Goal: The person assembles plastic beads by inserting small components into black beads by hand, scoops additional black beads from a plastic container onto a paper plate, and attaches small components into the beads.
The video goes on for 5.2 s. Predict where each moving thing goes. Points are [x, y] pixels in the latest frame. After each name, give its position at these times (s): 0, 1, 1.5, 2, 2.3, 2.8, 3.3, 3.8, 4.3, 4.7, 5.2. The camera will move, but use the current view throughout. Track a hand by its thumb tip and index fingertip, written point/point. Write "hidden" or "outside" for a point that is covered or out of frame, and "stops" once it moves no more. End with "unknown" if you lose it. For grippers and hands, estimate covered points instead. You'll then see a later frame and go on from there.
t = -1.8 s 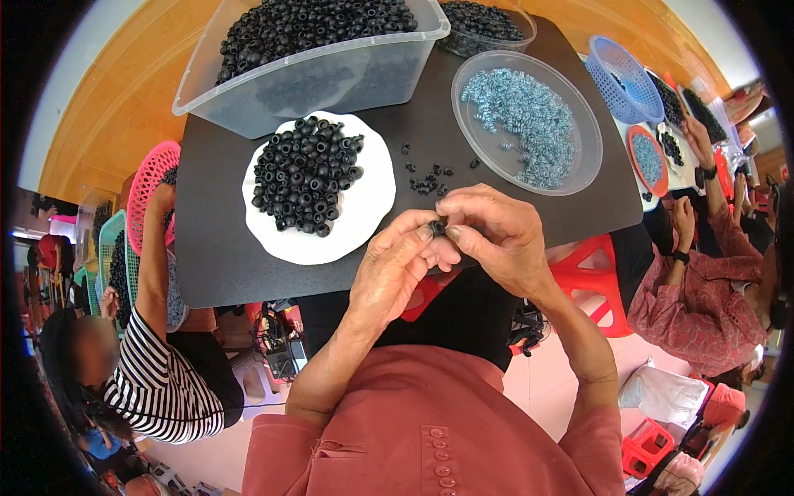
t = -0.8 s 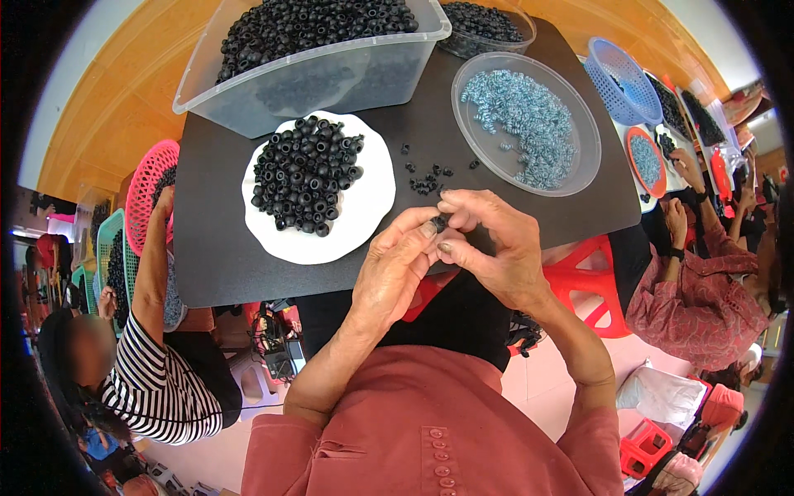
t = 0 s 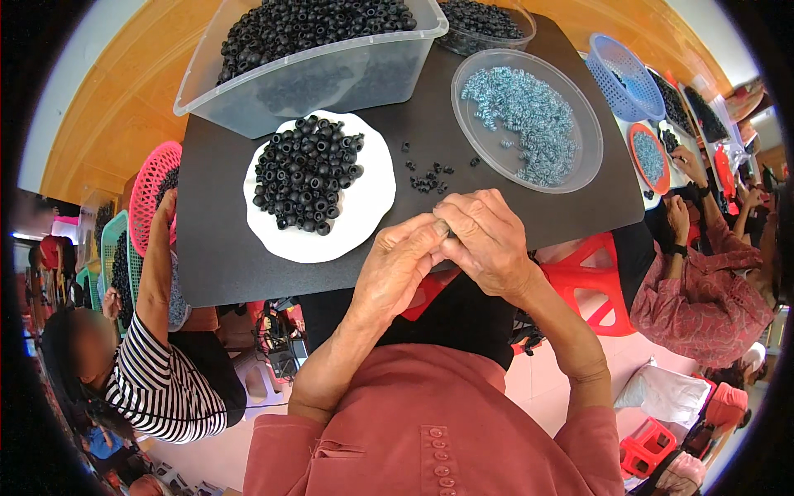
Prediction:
large black bead: hidden hidden hidden [357, 156] [378, 157] [432, 209] [439, 220] [442, 240] stops
left hand: [435, 227]/[455, 230] [435, 224]/[459, 223] [441, 233]/[464, 232] [439, 232]/[463, 232] [432, 229]/[454, 226] [425, 216]/[443, 203] [426, 222]/[446, 210] [433, 244]/[452, 237] [429, 240]/[448, 237] stops
right hand: [444, 238]/[444, 206] [515, 1]/outside [371, 158]/[355, 137] [373, 162]/[356, 147] [394, 173]/[384, 153] [440, 226]/[444, 207] [446, 233]/[444, 206] [486, 187]/[478, 174] [522, 142]/[518, 131] [518, 128]/[517, 121] [517, 133]/[511, 125]

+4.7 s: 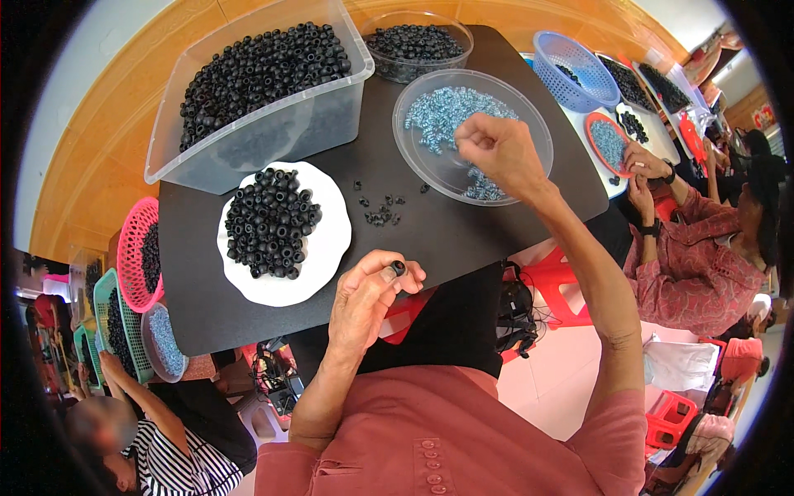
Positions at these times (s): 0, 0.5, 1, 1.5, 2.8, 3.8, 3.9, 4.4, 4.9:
small black plastic insert: [357, 185] [357, 185] [357, 185] [357, 185] hidden [405, 260] [401, 260] [402, 255] [402, 251]
small translucent blue insert: hidden hidden [448, 153] [398, 254] hidden hidden hidden hidden hidden
left hand: [388, 271]/[406, 265] [386, 271]/[405, 262] [389, 270]/[406, 262] [385, 262]/[407, 255] [395, 264]/[413, 257] [386, 262]/[410, 255] [382, 261]/[407, 255] [388, 260]/[413, 258] [382, 256]/[408, 248]
right hand: [463, 147]/[462, 141] [463, 152]/[457, 145] [460, 158]/[456, 152] [418, 252]/[402, 245] [377, 189]/[359, 182] [420, 258]/[407, 251] [418, 260]/[407, 253] [426, 257]/[410, 254] [418, 257]/[402, 239]

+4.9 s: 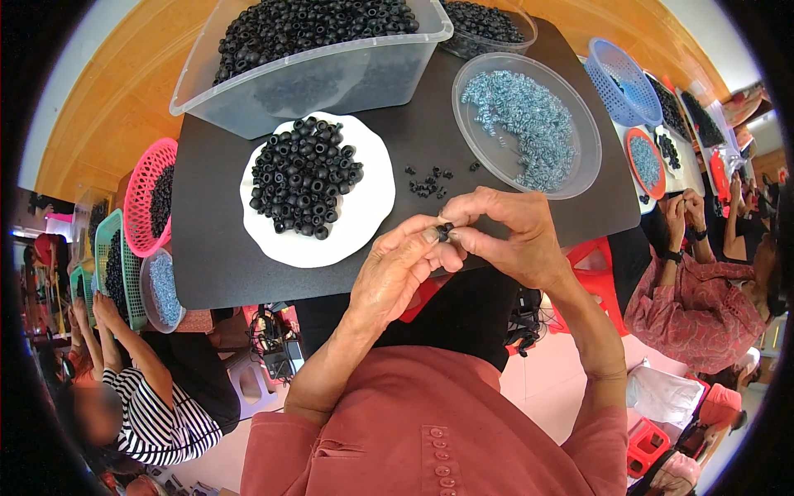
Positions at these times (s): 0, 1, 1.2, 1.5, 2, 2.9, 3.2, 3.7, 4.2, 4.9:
left hand: [424, 229]/[451, 226] [427, 227]/[451, 223] [429, 228]/[453, 225] [430, 228]/[455, 224] [442, 232]/[459, 226] [429, 225]/[456, 218] [429, 223]/[452, 218] [430, 225]/[453, 222] [430, 222]/[448, 226] [431, 216]/[455, 224]
right hand: [462, 237]/[452, 214] [457, 231]/[447, 215] [464, 231]/[455, 218] [465, 233]/[456, 220] [469, 237]/[459, 223] [467, 234]/[459, 207] [448, 239]/[448, 198] [442, 239]/[442, 202] [441, 236]/[446, 202] [515, 9]/[518, 1]

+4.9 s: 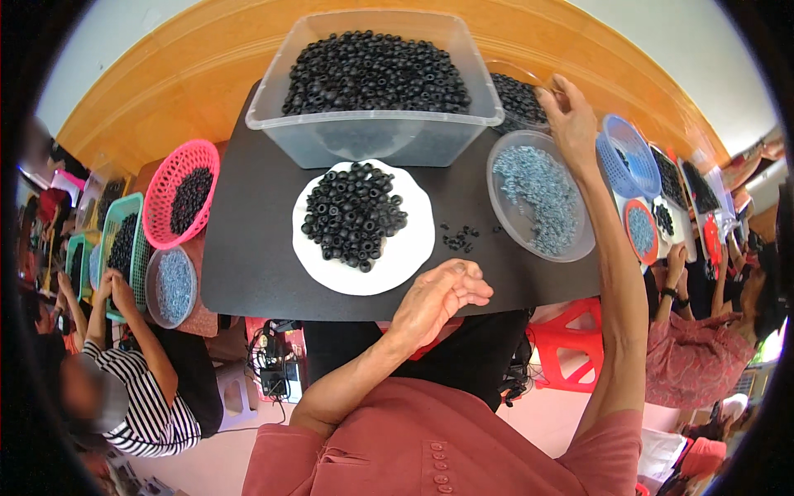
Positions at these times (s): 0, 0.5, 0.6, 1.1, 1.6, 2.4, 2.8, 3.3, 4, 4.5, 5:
large black bead: hidden hidden hidden [426, 224] [470, 273] [462, 279] [458, 279] [461, 277] stops
left hand: [455, 264]/[474, 274] [464, 282]/[484, 291] [465, 284]/[484, 292] [456, 282]/[472, 277] [459, 277]/[469, 265] [453, 281]/[464, 273] [453, 281]/[462, 275] [454, 279]/[463, 266] [452, 274]/[466, 271] stops
right hand: [544, 94]/[547, 86] [415, 210]/[400, 200] [410, 206]/[395, 199] [440, 234]/[435, 220] [480, 285]/[482, 275] [475, 240]/[474, 229] [479, 239]/[477, 230] [522, 208]/[520, 197] [475, 278]/[475, 271] [488, 239]/[484, 225] [485, 249]/[488, 238]

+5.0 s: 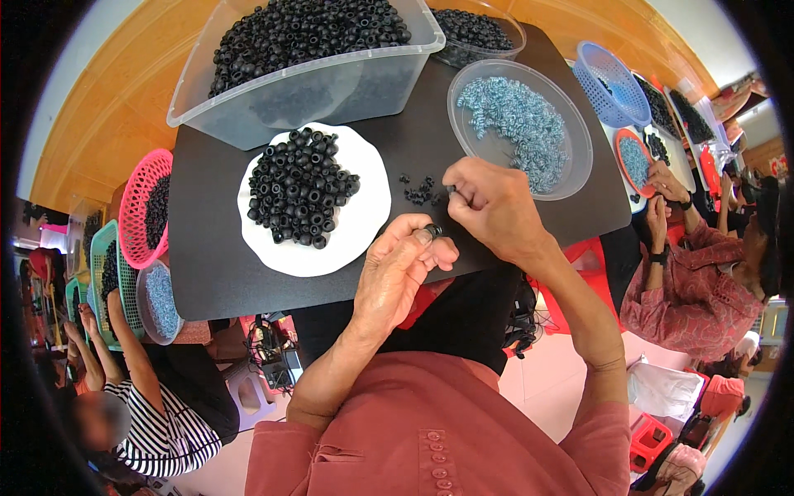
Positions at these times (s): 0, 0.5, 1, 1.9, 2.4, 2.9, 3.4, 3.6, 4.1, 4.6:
small black plastic insert: [450, 188] [446, 208] [440, 230] [453, 216] [444, 231] [442, 232] [444, 224] [442, 223] hidden hidden
left hand: [421, 232]/[436, 229] [419, 234]/[434, 224] [415, 231]/[436, 226] [421, 232]/[438, 228] [418, 231]/[437, 225] [422, 233]/[438, 226] [425, 232]/[446, 224] [423, 230]/[444, 223] [427, 232]/[445, 221] [438, 237]/[453, 233]
right hand: [460, 200]/[462, 187] [453, 224]/[448, 218] [451, 230]/[443, 222] [460, 221]/[458, 208] [459, 232]/[450, 221] [455, 234]/[448, 227] [452, 241]/[445, 215] [445, 244]/[438, 210] [443, 251]/[442, 209] [444, 257]/[447, 216]

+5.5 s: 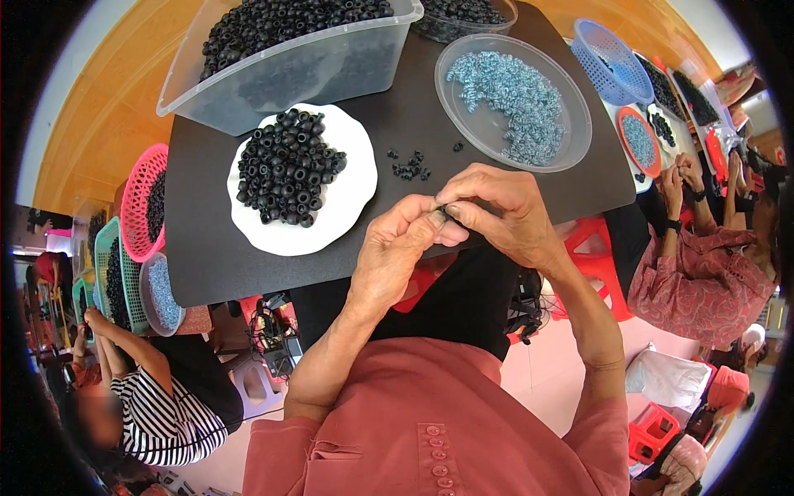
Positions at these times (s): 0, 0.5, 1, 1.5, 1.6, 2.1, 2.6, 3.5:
left hand: [433, 214]/[452, 211] [451, 219]/[456, 217] [446, 220]/[461, 223] [455, 219]/[459, 220] [453, 216]/[460, 216] [444, 214]/[458, 215] [449, 213]/[458, 213] [425, 210]/[442, 209]
right hand: [457, 206]/[447, 197] [461, 209]/[461, 208] [456, 218]/[472, 210] [455, 195]/[462, 225] [453, 193]/[465, 227] [457, 209]/[476, 210] [454, 203]/[470, 223] [480, 173]/[475, 191]

